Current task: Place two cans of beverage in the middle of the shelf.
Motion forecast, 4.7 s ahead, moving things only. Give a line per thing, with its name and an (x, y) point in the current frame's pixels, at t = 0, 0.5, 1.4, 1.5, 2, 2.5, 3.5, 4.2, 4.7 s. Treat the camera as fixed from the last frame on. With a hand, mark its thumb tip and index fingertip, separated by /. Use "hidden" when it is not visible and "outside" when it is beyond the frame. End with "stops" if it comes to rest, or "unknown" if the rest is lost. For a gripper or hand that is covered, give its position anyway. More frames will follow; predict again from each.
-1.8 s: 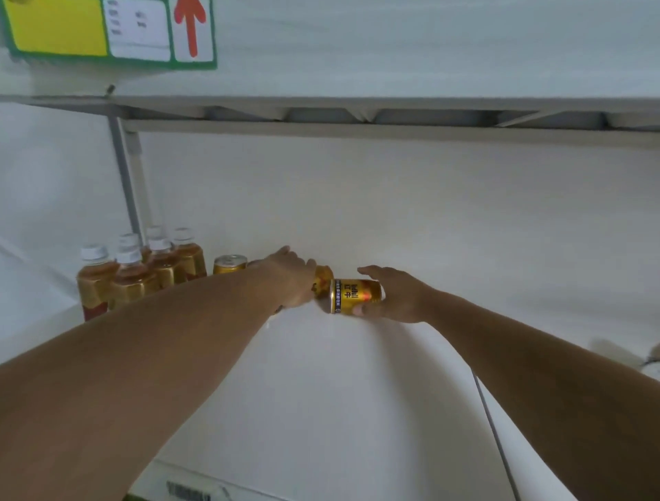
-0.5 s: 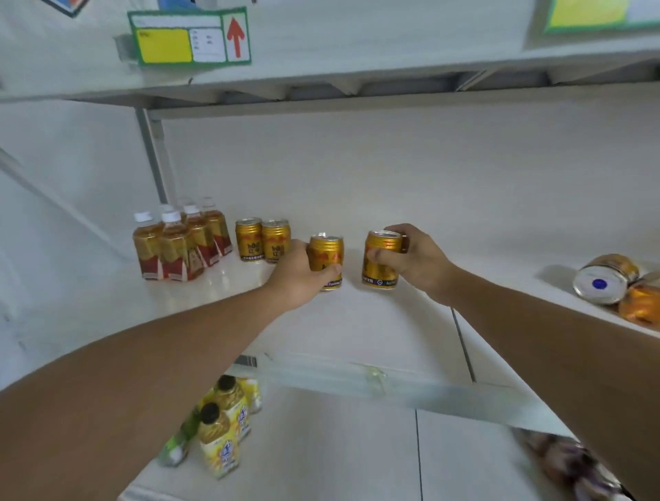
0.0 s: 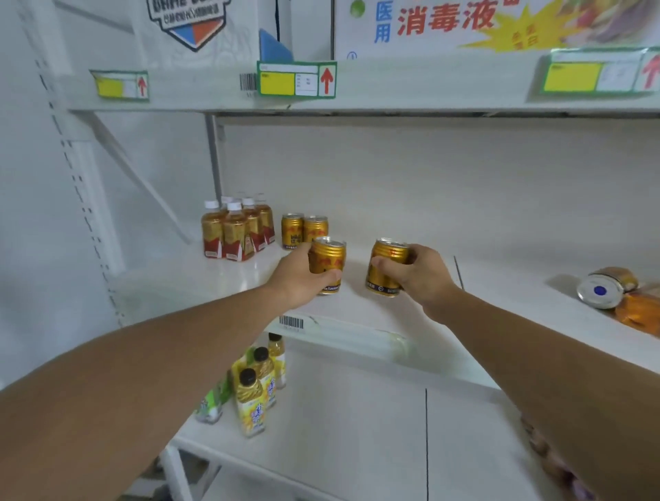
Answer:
gold Red Bull can: (327, 265) (270, 255) (283, 237) stops
gold Red Bull can: (387, 267) (326, 265) (306, 242) stops
left hand: (340, 270)/(326, 252) (285, 263)/(269, 243) (288, 244)/(280, 230) (289, 244)/(281, 227) (289, 244)/(278, 232) (285, 250)/(276, 229) (301, 278)/(280, 258) (358, 294)/(341, 272) (483, 304)/(459, 279)
right hand: (373, 260)/(386, 254) (311, 258)/(325, 248) (295, 241)/(313, 227) (294, 240)/(314, 230) (293, 241)/(317, 240) (291, 238)/(318, 233) (329, 280)/(353, 264) (378, 297)/(401, 279) (527, 311)/(551, 295)

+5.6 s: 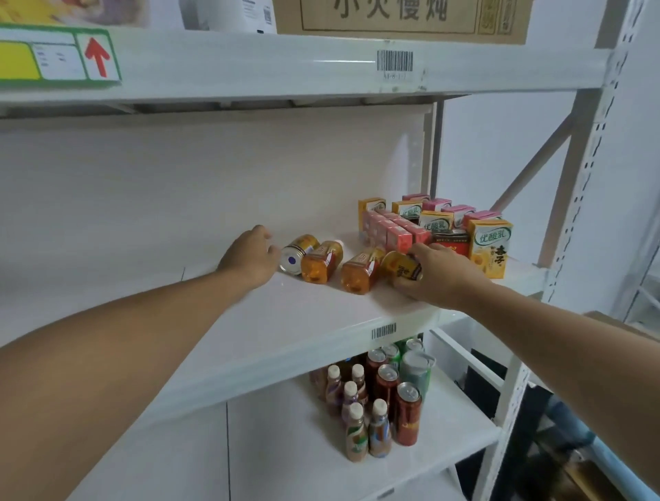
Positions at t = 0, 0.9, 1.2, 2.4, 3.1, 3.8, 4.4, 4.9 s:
gold Red Bull can: (298, 254) (277, 263) (249, 276) outside outside outside outside outside
gold Red Bull can: (403, 267) (401, 267) (404, 233) outside outside outside outside outside
left hand: (272, 243)/(268, 237) (300, 260)/(275, 266) (275, 270)/(240, 282) outside outside outside outside outside
right hand: (391, 280)/(407, 251) (389, 279)/(413, 267) (390, 237)/(410, 241) outside/(2, 325) outside outside outside outside

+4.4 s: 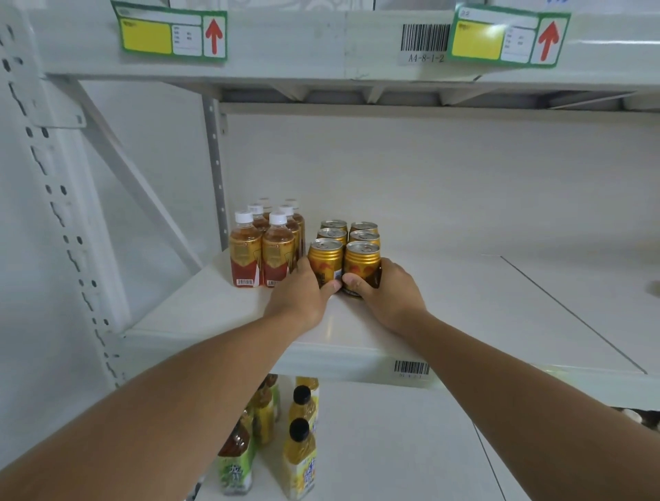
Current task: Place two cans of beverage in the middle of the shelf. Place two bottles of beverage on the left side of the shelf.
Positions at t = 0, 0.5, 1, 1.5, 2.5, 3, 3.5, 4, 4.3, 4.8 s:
amber tea bottle with white cap: outside outside outside outside outside outside outside outside (568, 268) (439, 319)
amber tea bottle with white cap: outside outside outside outside outside outside outside outside outside (520, 297)
left hand: (338, 278)/(314, 262) (320, 255)/(312, 259) (395, 297)/(343, 286) (548, 326)/(457, 295) outside outside outside outside (602, 279)/(573, 263) (467, 339)/(450, 311)
right hand: (345, 273)/(366, 266) (359, 271)/(386, 261) (473, 301)/(470, 277) (599, 328)/(569, 298) outside outside outside outside (654, 275)/(651, 244) (502, 312)/(504, 272)

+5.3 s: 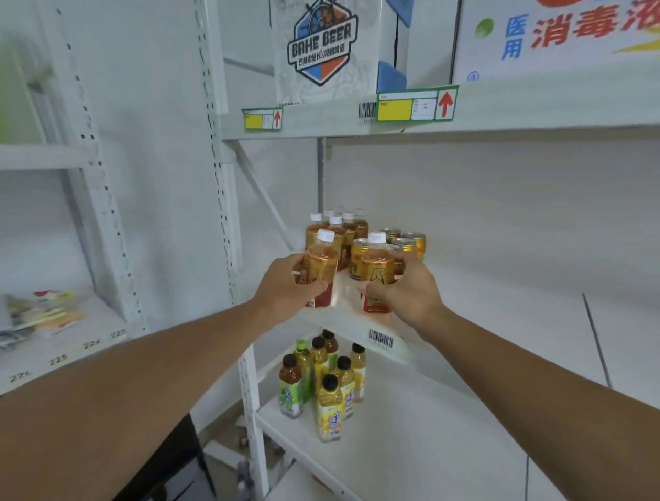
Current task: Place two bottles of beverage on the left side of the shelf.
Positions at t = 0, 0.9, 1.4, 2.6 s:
amber tea bottle with white cap: (320, 270) (294, 247) (297, 247) (304, 247)
amber tea bottle with white cap: (376, 274) (326, 253) (322, 254) (329, 252)
left hand: (326, 282)/(317, 261) (296, 257)/(295, 244) (294, 257)/(297, 243) (297, 255)/(306, 251)
right hand: (360, 284)/(386, 253) (308, 258)/(335, 241) (301, 259)/(328, 246) (314, 263)/(332, 254)

